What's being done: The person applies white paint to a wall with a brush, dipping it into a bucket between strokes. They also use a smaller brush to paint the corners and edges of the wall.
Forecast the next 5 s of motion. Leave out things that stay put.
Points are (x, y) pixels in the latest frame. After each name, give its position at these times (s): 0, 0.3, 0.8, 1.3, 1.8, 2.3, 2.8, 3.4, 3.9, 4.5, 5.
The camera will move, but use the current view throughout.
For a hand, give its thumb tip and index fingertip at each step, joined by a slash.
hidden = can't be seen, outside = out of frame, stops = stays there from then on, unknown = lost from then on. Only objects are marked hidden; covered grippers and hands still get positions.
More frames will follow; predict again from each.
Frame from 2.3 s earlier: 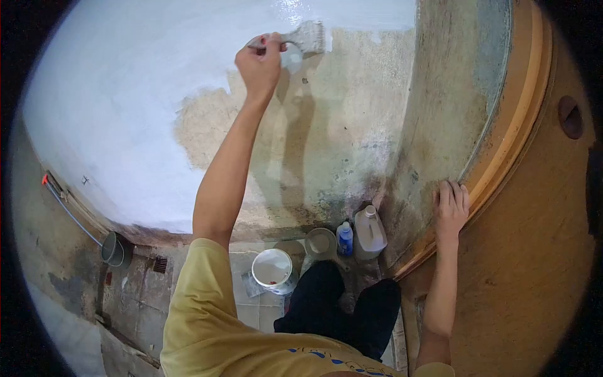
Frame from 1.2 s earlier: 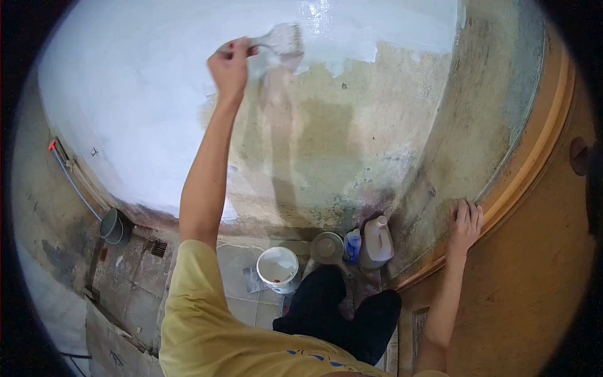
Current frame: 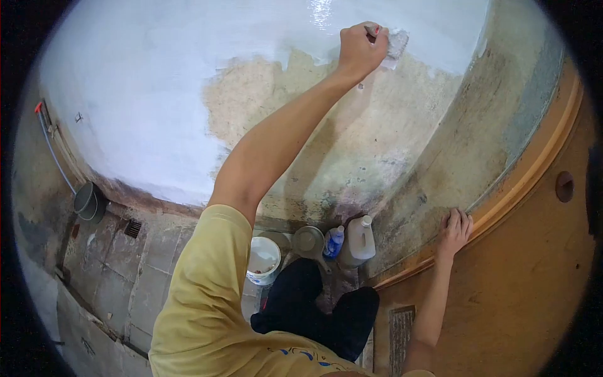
wide flat paintbrush: (390, 41) (359, 27) (215, 29) (210, 223) (266, 260) (264, 259) (262, 259) (243, 244) (248, 219) (415, 66) (428, 63)
left hand: (386, 28)/(384, 34) (352, 16)/(349, 24) (196, 25)/(199, 28) (191, 231)/(192, 238) (272, 261)/(265, 258) (269, 265)/(259, 261) (260, 261)/(255, 259) (225, 249)/(228, 249) (229, 229)/(235, 227) (400, 57)/(399, 62) (424, 54)/(421, 58)

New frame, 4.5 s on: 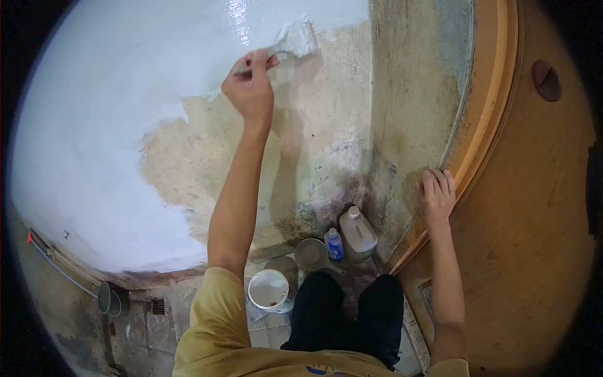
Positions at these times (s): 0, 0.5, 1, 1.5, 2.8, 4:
wide flat paintbrush: (285, 45) (302, 31) (272, 37) (287, 36) (305, 47) (270, 55)
left hand: (260, 49)/(266, 52) (289, 26)/(292, 31) (254, 36)/(259, 40) (264, 37)/(269, 40) (294, 43)/(297, 46) (252, 57)/(254, 59)

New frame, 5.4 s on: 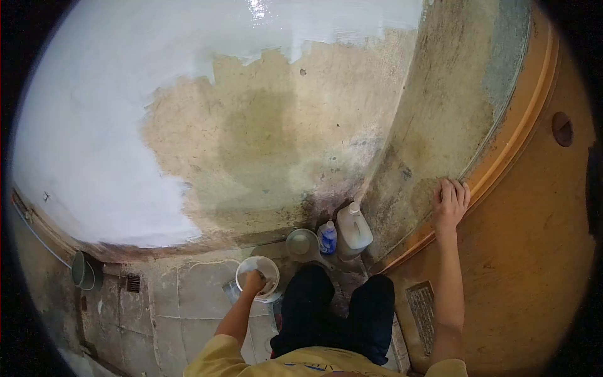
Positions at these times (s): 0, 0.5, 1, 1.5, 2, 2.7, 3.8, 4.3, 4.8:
wide flat paintbrush: (267, 281) (256, 277) (236, 259) (374, 69) (415, 46) (424, 47) (422, 64) (417, 48) (398, 36)
left hand: (269, 278)/(260, 275) (251, 276)/(249, 278) (222, 272)/(227, 269) (356, 68)/(355, 70) (411, 39)/(406, 47) (425, 41)/(417, 46) (421, 65)/(417, 66) (417, 43)/(411, 44) (395, 30)/(388, 30)

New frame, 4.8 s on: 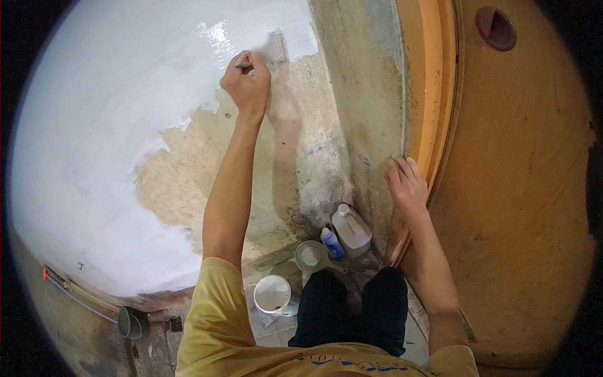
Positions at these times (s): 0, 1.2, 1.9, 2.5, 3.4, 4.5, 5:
wide flat paintbrush: (264, 53) (300, 38) (297, 42) (290, 15) (295, 15) (294, 31) (285, 37)
left hand: (255, 50)/(254, 53) (293, 31)/(293, 37) (296, 36)/(295, 40) (285, 7)/(285, 14) (289, 9)/(291, 18) (289, 26)/(286, 31) (277, 30)/(278, 34)

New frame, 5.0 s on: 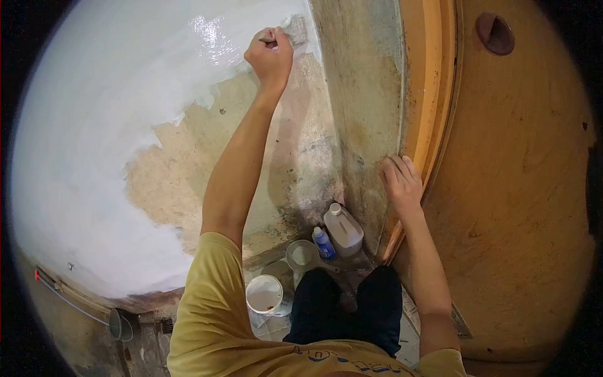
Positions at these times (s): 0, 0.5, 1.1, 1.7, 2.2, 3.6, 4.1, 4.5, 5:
wide flat paintbrush: (285, 33) (234, 48) (143, 105) (96, 152) (267, 19) (215, 39) (113, 118) (88, 162) (270, 47)
left hand: (278, 26)/(279, 30) (224, 44)/(228, 47) (128, 108)/(132, 107) (82, 168)/(85, 165) (252, 13)/(258, 19) (201, 35)/(204, 38) (96, 125)/(101, 124) (75, 177)/(78, 174) (258, 45)/(261, 47)

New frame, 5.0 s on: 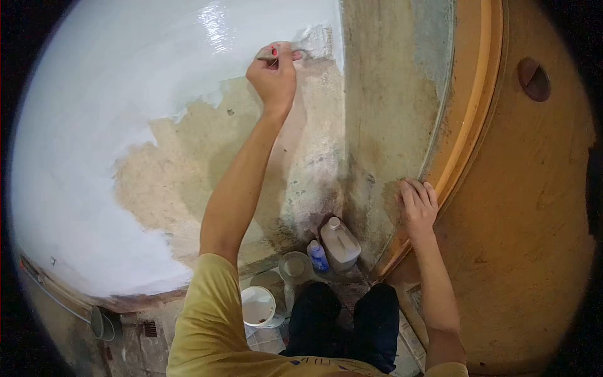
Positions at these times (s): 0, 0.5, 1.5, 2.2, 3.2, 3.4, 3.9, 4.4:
wide flat paintbrush: (301, 47) (311, 52) (121, 136) (229, 117) (317, 54) (294, 57) (179, 86) (84, 159)
left hand: (287, 42)/(290, 45) (300, 46)/(301, 50) (102, 147)/(106, 146) (212, 110)/(220, 116) (309, 45)/(311, 51) (284, 51)/(285, 56) (152, 89)/(157, 89) (66, 172)/(70, 168)

